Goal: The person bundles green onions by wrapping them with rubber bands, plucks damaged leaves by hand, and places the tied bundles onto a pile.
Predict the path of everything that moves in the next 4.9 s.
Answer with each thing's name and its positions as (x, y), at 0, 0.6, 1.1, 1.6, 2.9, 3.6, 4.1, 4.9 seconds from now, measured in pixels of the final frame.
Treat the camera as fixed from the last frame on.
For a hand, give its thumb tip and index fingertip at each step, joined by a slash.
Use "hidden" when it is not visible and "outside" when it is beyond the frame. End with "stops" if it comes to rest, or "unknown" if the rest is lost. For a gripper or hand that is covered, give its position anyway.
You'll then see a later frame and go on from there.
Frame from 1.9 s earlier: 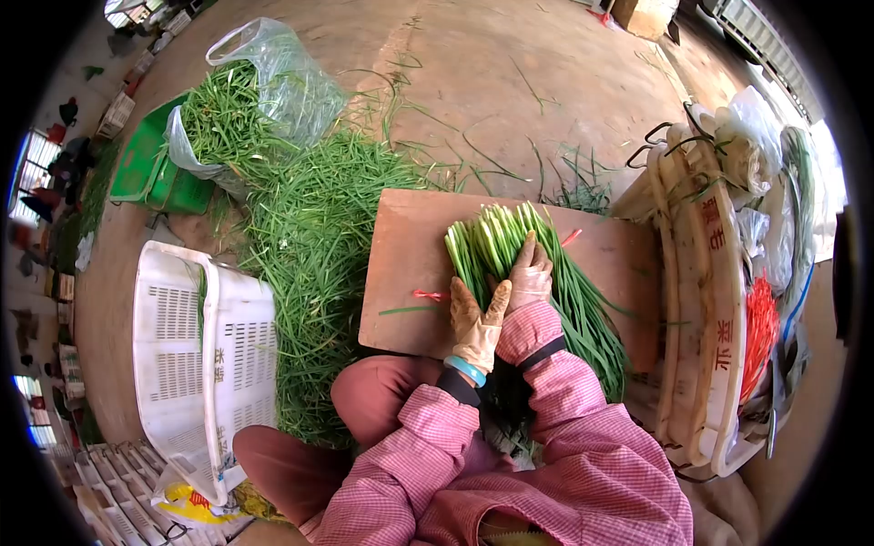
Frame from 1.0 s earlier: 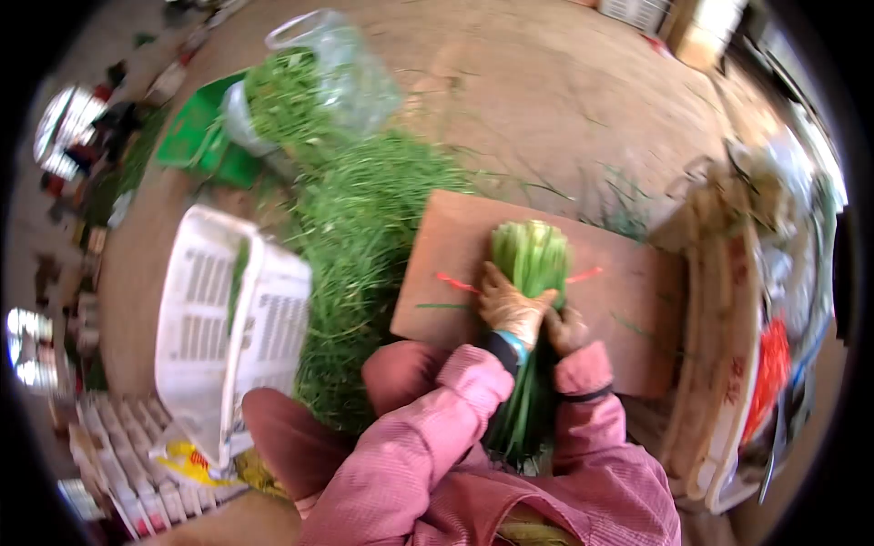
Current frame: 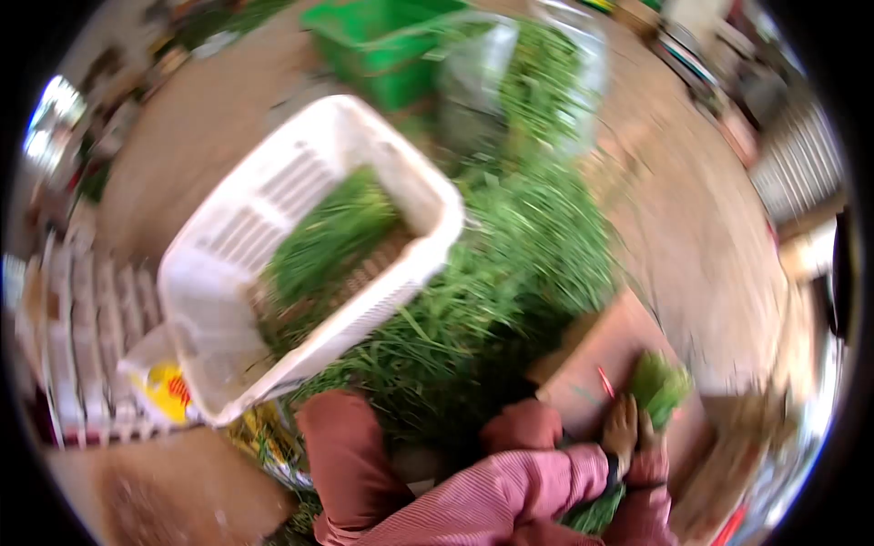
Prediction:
bundle of green onions: (649, 403) (614, 419) (612, 408) (612, 408) (625, 423) (629, 421) (625, 421) (632, 403)
red band: (605, 382) (605, 382) (616, 355) (627, 357) (637, 377) (643, 382) (655, 393) (652, 399)
left hand: (626, 413)/(624, 391) (652, 415)/(608, 373) (598, 347)/(591, 337) (610, 352)/(603, 345) (618, 367)/(619, 366) (634, 377)/(639, 379) (631, 375)/(633, 372) (650, 397)/(650, 395)
right hand: (644, 394)/(649, 383) (680, 411)/(676, 405) (665, 381)/(665, 382) (676, 394)/(673, 397) (640, 384)/(641, 379) (638, 385)/(638, 381) (637, 387)/(637, 378) (616, 411)/(665, 394)

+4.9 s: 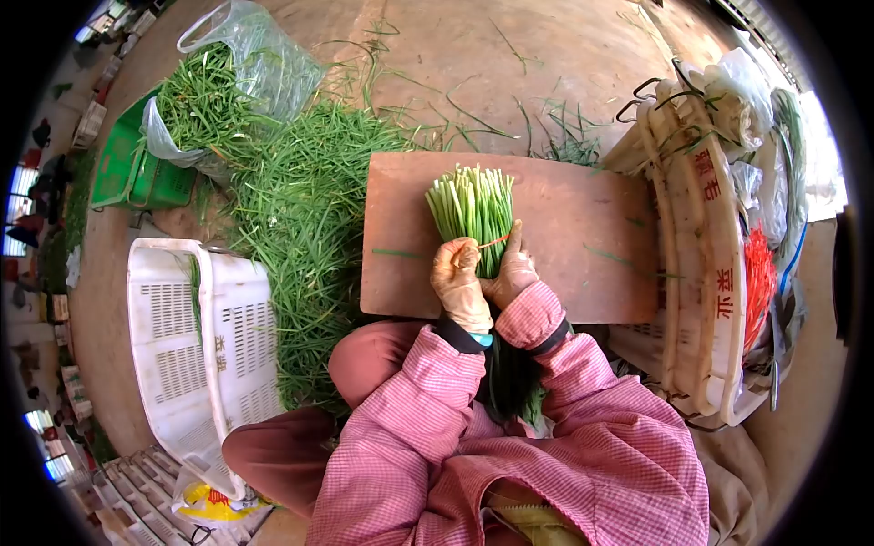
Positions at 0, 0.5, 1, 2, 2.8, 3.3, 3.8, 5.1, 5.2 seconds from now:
bundle of green onions: (485, 259) (471, 236) (491, 279) (624, 341) (503, 268) (470, 236) (486, 229) (485, 238) (479, 242)
red band: (492, 242) (483, 245) (479, 248) (529, 331) (428, 274) (409, 268) (428, 299) (448, 299) (449, 300)
left hand: (471, 246)/(470, 244) (482, 245)/(470, 238) (460, 211)/(398, 229) (547, 318)/(605, 304) (531, 292)/(549, 269) (420, 298)/(367, 205) (426, 302)/(409, 254) (445, 313)/(417, 264) (446, 314)/(418, 265)
right hand: (472, 279)/(526, 221) (474, 253)/(476, 244) (499, 244)/(498, 232) (523, 302)/(545, 282) (416, 244)/(429, 253) (438, 298)/(432, 286) (437, 305)/(440, 318) (503, 204)/(513, 185) (484, 216)/(494, 195)

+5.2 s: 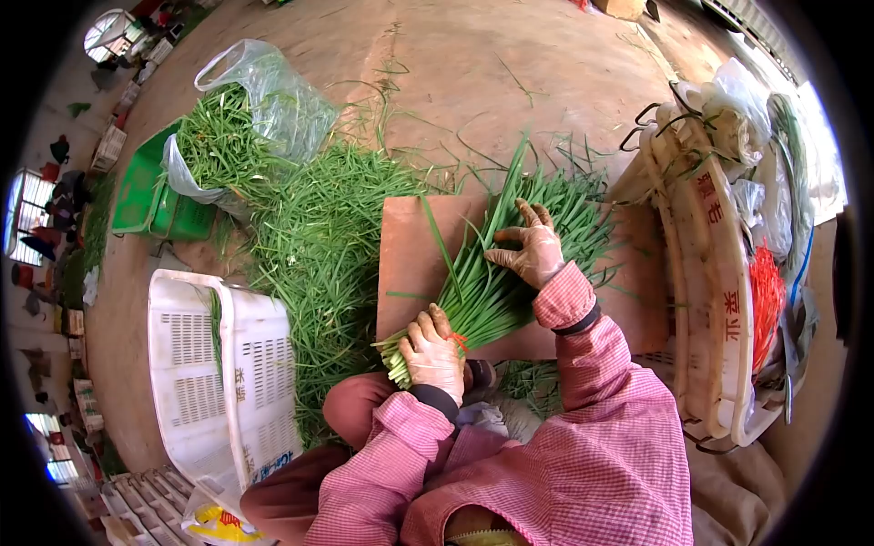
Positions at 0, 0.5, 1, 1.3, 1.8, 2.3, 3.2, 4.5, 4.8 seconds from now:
bundle of green onions: (489, 283) (503, 277) (498, 289) (499, 290) (496, 298) (509, 286) (494, 304) (522, 281) (506, 305)
red band: (459, 340) (462, 346) (465, 350) (465, 350) (470, 357) (471, 361) (468, 355) (452, 337) (486, 381)
left hand: (457, 352)/(429, 307) (449, 343)/(434, 309) (453, 349)/(436, 312) (452, 348)/(436, 312) (451, 347)/(441, 316) (451, 346)/(446, 317) (455, 348)/(443, 315) (451, 361)/(432, 304) (493, 401)/(500, 378)
right hand: (491, 259)/(501, 237) (613, 182)/(659, 166) (502, 227)/(501, 213) (513, 224)/(509, 217) (487, 264)/(501, 253) (661, 183)/(660, 152) (556, 176)/(560, 203) (633, 313)/(660, 297) (503, 355)/(496, 329)

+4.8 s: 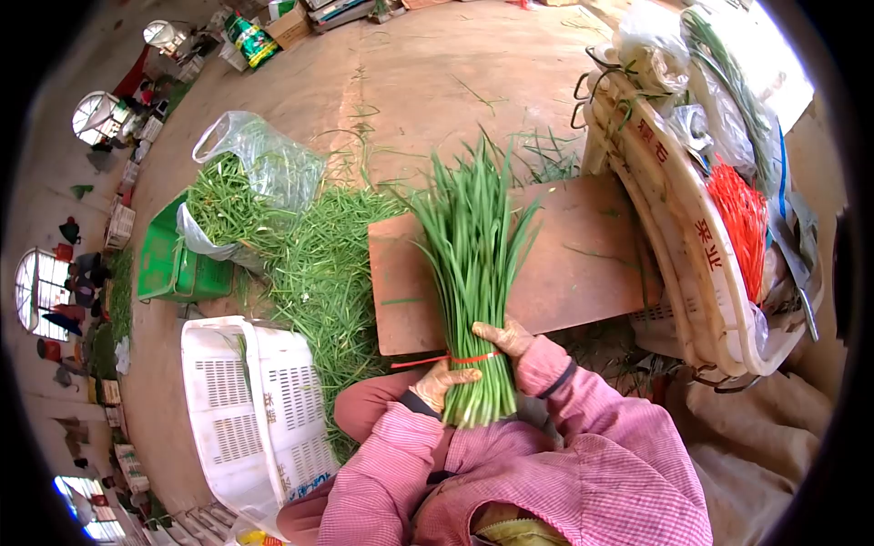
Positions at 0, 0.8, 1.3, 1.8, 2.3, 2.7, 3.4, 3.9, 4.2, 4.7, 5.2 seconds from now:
bundle of green onions: (474, 287) (359, 231) (263, 385) (302, 457) (307, 454) (303, 467) (297, 493) (292, 488) (294, 487) (293, 483) (295, 479)
red band: (470, 359) (387, 434) (326, 480) (365, 514) (374, 525) (370, 519) (356, 528) (357, 529) (360, 530) stops
single green onion leaf: hidden hidden (314, 305) (347, 406) (310, 371) (296, 97) hidden hidden hidden hidden hidden
left hand: (476, 374)/(485, 355) (383, 304)/(378, 268) (256, 431)/(267, 401) (293, 486)/(303, 459) (301, 492)/(313, 468) (298, 496)/(305, 474) (284, 507)/(285, 490) (286, 502)/(279, 486) (294, 497)/(281, 488) (305, 492)/(284, 487) (307, 495)/(282, 483)
right hand: (477, 330)/(475, 313) (416, 339)/(430, 279) (360, 408)/(359, 390) (357, 406)/(339, 402) (319, 384)/(314, 376) (340, 202)/(317, 145) (305, 470)/(258, 444) (274, 470)/(261, 469) (232, 359)/(192, 351) (226, 408)/(215, 393) (286, 441)/(271, 441)

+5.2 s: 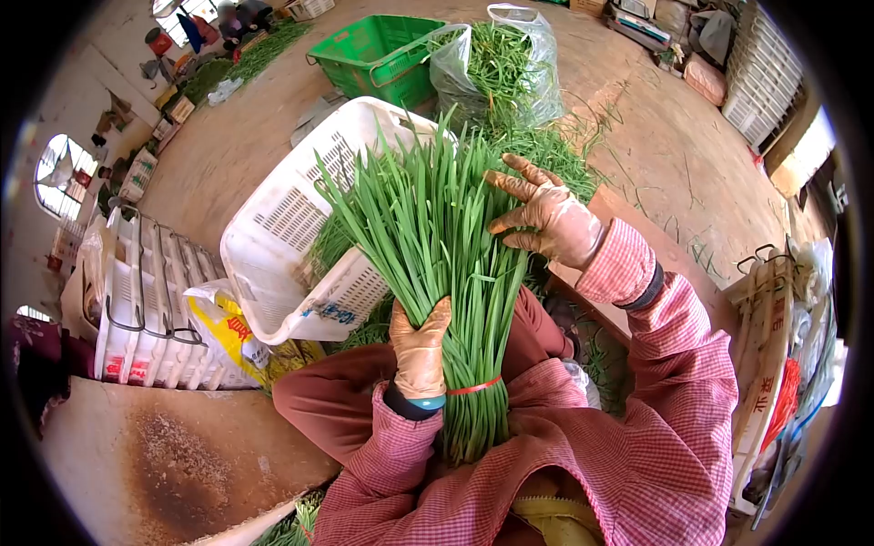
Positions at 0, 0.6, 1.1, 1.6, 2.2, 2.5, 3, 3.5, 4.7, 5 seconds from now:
bundle of green onions: (451, 287) (461, 283) (466, 281) (474, 282) (475, 280) (479, 277) (485, 281) (476, 284) (332, 290) (296, 310)
red band: (474, 388) (482, 390) (486, 391) (490, 390) (492, 389) (493, 386) (495, 388) (489, 387) (256, 238) (201, 262)
left hand: (443, 311)/(426, 279) (457, 306)/(436, 280) (466, 311)/(440, 275) (472, 309)/(448, 275) (478, 305)/(454, 271) (478, 303)/(454, 270) (483, 305)/(462, 269) (476, 306)/(451, 273) (279, 293)/(287, 236) (222, 280)/(234, 259)
right hand: (514, 246)/(500, 232) (484, 216)/(491, 191) (499, 170)/(486, 160) (534, 143)/(535, 136) (481, 197)/(479, 186) (536, 112)/(513, 78) (482, 152)/(474, 142) (468, 178)/(450, 138) (266, 285)/(268, 230) (437, 358)/(429, 321)

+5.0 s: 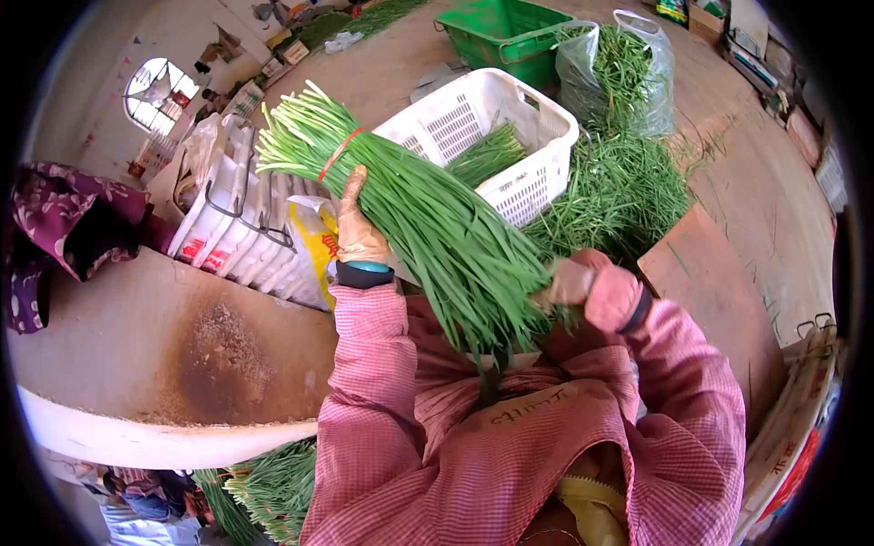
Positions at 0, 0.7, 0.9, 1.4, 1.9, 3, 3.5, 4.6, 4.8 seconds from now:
bundle of green onions: (417, 218) (392, 225) (388, 225) (372, 224) (332, 364) (425, 386) (424, 385) (439, 375) (444, 371)
red band: (339, 153) (321, 176) (295, 188) (286, 194) (331, 335) (431, 368) (428, 368) (443, 373) (448, 371)
left hand: (356, 172)/(370, 161) (350, 183)/(356, 177) (330, 181)/(340, 176) (317, 194)/(318, 188) (324, 374)/(343, 339) (398, 391)/(430, 378) (399, 390)/(428, 375) (430, 396)/(441, 373) (439, 394)/(443, 365)
right hand: (528, 304)/(527, 271) (448, 228)/(449, 232) (548, 215)/(546, 207) (491, 409)/(473, 387) (366, 322)/(351, 273) (497, 228)/(496, 206) (450, 284)/(456, 280) (501, 241)/(495, 225) (485, 265)/(479, 259)

